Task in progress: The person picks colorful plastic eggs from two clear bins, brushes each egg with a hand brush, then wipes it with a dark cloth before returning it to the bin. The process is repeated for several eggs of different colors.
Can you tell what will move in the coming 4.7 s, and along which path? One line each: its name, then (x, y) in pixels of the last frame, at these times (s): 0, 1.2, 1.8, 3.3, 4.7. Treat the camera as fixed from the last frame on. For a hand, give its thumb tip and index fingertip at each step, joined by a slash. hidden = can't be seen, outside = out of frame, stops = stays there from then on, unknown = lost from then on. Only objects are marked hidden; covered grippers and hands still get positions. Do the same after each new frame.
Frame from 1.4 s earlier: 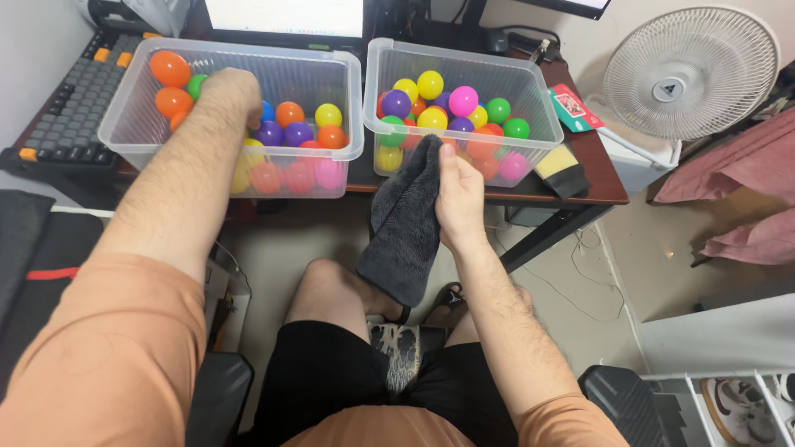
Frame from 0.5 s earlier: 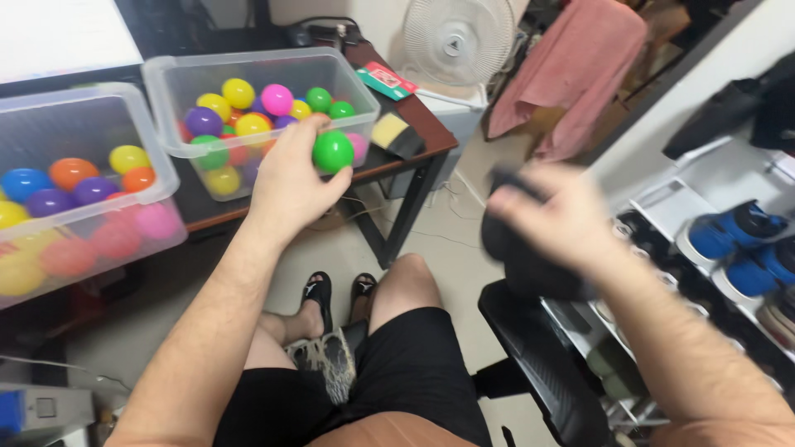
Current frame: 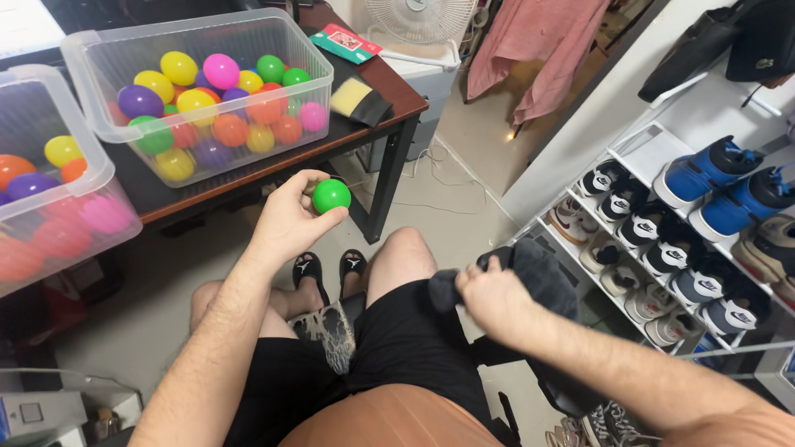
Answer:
green plastic ball: (330, 196) (306, 191) (309, 195) (285, 179) (287, 179)
dark gray cloth: (522, 283) (476, 323) stops
black hand brush with yellow bristles: (361, 102) (398, 79) (342, 159) (330, 171) (330, 213)
left hand: (345, 213)/(331, 182) (315, 206)/(294, 176) (318, 211)/(301, 180) (296, 190)/(274, 165) (291, 190)/(271, 169)
right hand: (460, 301)/(463, 273) (400, 96)/(424, 81) (364, 158)/(368, 139) (356, 176)/(363, 151) (352, 188)/(354, 165)

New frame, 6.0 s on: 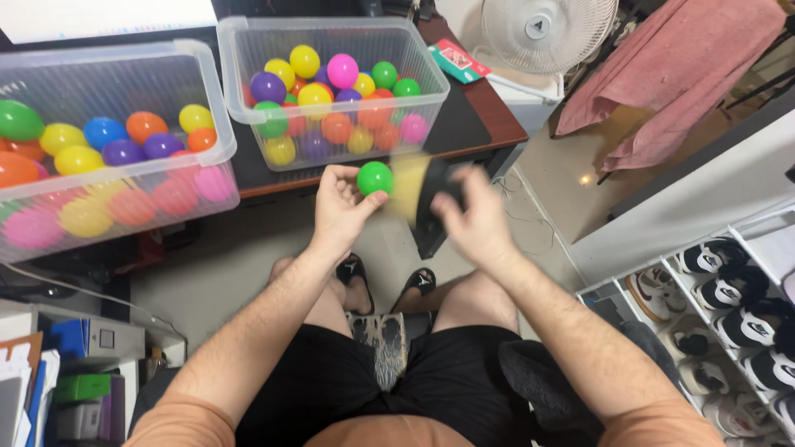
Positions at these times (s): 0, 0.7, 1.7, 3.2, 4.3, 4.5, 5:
green plastic ball: (374, 180) (376, 171) (373, 168) (382, 187) (407, 224) (413, 232) (418, 228)
dark gray cloth: (544, 379) (544, 379) (544, 379) (544, 379) (402, 231) (416, 274) (433, 256)
black hand brush with yellow bristles: (425, 190) (425, 172) (412, 218) (468, 132) stops
left hand: (384, 191)/(362, 170) (381, 186)/(365, 165) (370, 175)/(367, 159) (379, 194)/(375, 181) (409, 238)/(403, 209) (420, 251)/(419, 220) (431, 249)/(412, 218)
right hand: (438, 200)/(453, 179) (435, 198)/(452, 174) (430, 205)/(440, 179) (462, 181)/(471, 191) (430, 239)/(423, 228) (440, 214)/(420, 206) (459, 194)/(422, 199)

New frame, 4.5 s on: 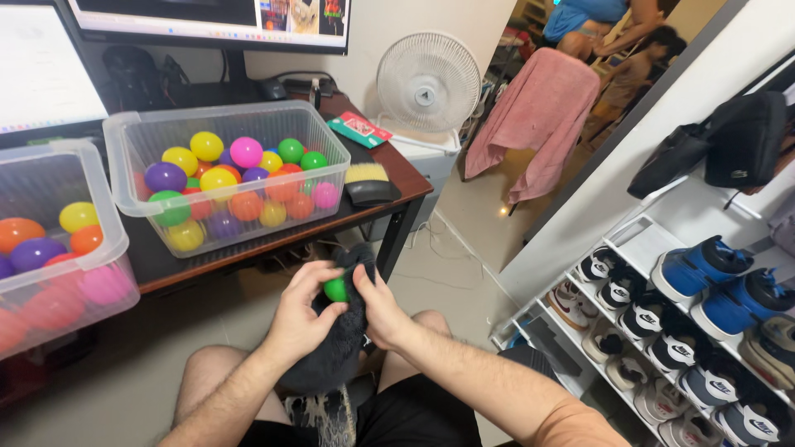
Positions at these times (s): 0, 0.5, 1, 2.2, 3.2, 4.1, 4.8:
green plastic ball: (335, 288) (341, 283) (346, 277) (358, 300) (342, 284) (356, 296) (353, 290)
dark gray cloth: (335, 329) (353, 307) (357, 322) (363, 337) (352, 344) (371, 330) (360, 337)
left hand: (346, 305)/(339, 275) (357, 300)/(335, 274) (355, 291)/(336, 277) (361, 323)/(355, 288) (351, 302)/(336, 276) (356, 285)/(355, 274) (349, 305)/(358, 277)
right hand: (359, 265)/(340, 261) (376, 242)/(342, 254) (372, 256)/(347, 265) (389, 249)/(359, 260) (386, 256)/(354, 266) (369, 273)/(347, 265) (379, 252)/(356, 261)

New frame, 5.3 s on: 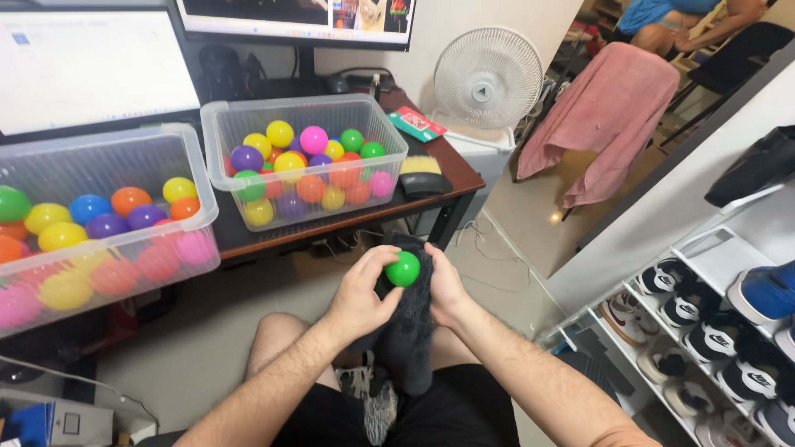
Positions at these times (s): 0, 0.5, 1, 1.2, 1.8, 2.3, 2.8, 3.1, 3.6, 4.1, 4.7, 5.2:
green plastic ball: (402, 268) (403, 280) (403, 272) (400, 280) (392, 274) (400, 269) (402, 274) (391, 275) (378, 274) (376, 262) (365, 244) (391, 263)
dark gray cloth: (407, 318) (405, 321) (402, 313) (393, 315) (394, 313) (400, 304) (397, 319) (397, 315) (388, 300) (396, 291) (371, 302) (383, 299)
left hand: (401, 292)/(398, 263) (401, 301)/(400, 274) (403, 297)/(404, 265) (402, 304)/(399, 268) (401, 289)/(382, 269) (400, 292)/(405, 261) (402, 300)/(396, 279) (394, 298)/(390, 268) (387, 291)/(375, 268) (384, 275)/(369, 256) (372, 263)/(361, 238) (386, 276)/(381, 249)
right hand: (428, 249)/(401, 255) (424, 251)/(404, 261) (427, 252)/(405, 263) (424, 249)/(407, 265) (422, 258)/(394, 264) (432, 247)/(404, 244) (426, 248)/(400, 258) (420, 246)/(397, 252) (406, 251)/(379, 259) (419, 238)/(390, 245) (409, 236)/(375, 240) (410, 232)/(379, 238)

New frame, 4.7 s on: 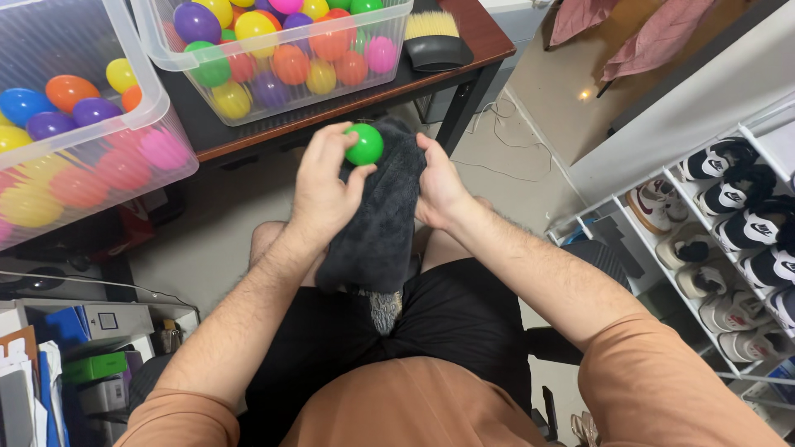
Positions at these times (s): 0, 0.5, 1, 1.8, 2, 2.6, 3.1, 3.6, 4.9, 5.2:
green plastic ball: (363, 144) (395, 167) (351, 140) (383, 164) (379, 167) (370, 140) (376, 147) (423, 153) (518, 159) (484, 149)
dark gray cloth: (375, 211) (387, 209) (388, 196) (389, 197) (393, 213) (392, 188) (405, 202) (434, 202) (775, 199) (643, 326)
left hand: (373, 168)/(356, 137) (390, 183)/(381, 150) (363, 163)/(353, 130) (390, 179)/(376, 153) (391, 190)/(369, 148) (368, 148)/(366, 126) (390, 167)/(374, 131) (424, 159)/(411, 136) (512, 152)/(518, 152) (480, 144)/(486, 142)
right hand: (418, 132)/(376, 139) (420, 127)/(381, 137) (423, 131)/(384, 140) (425, 132)/(393, 137) (423, 133)/(387, 143) (421, 124)/(389, 117) (439, 123)/(398, 128) (474, 107)/(435, 104) (768, 139)/(763, 126) (525, 258)/(525, 254)

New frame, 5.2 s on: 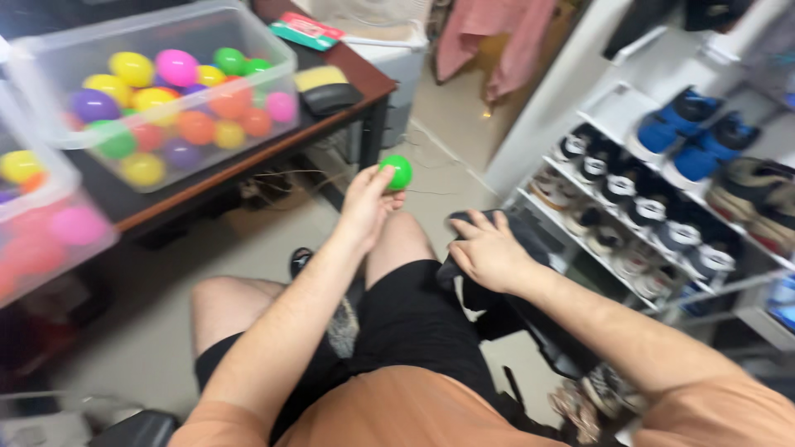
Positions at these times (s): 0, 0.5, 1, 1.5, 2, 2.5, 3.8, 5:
green plastic ball: (394, 171) (348, 188) (297, 158) (194, 85) (195, 101) stops
dark gray cloth: (503, 255) (455, 261) stops
black hand brush with yellow bristles: (328, 89) (328, 89) (328, 89) (328, 89) (328, 89) (328, 89) (332, 103) (308, 195)
orange plastic ball: (32, 185) (32, 185) (32, 185) (32, 185) (32, 185) (53, 187) (275, 45) (250, 201)
left hand: (387, 168)/(394, 166) (337, 186)/(346, 183) (291, 163)/(283, 148) (211, 87)/(175, 78) (56, 221)/(45, 188) (59, 210)/(57, 197) (289, 83)/(267, 56) (279, 224)/(258, 196)
right hand: (456, 254)/(457, 251) (473, 292)/(458, 272) (408, 261)/(402, 244) (225, 151)/(236, 141) (101, 207)/(122, 198) (135, 193)/(163, 184) (327, 118)/(358, 109) (322, 190)/(317, 164)

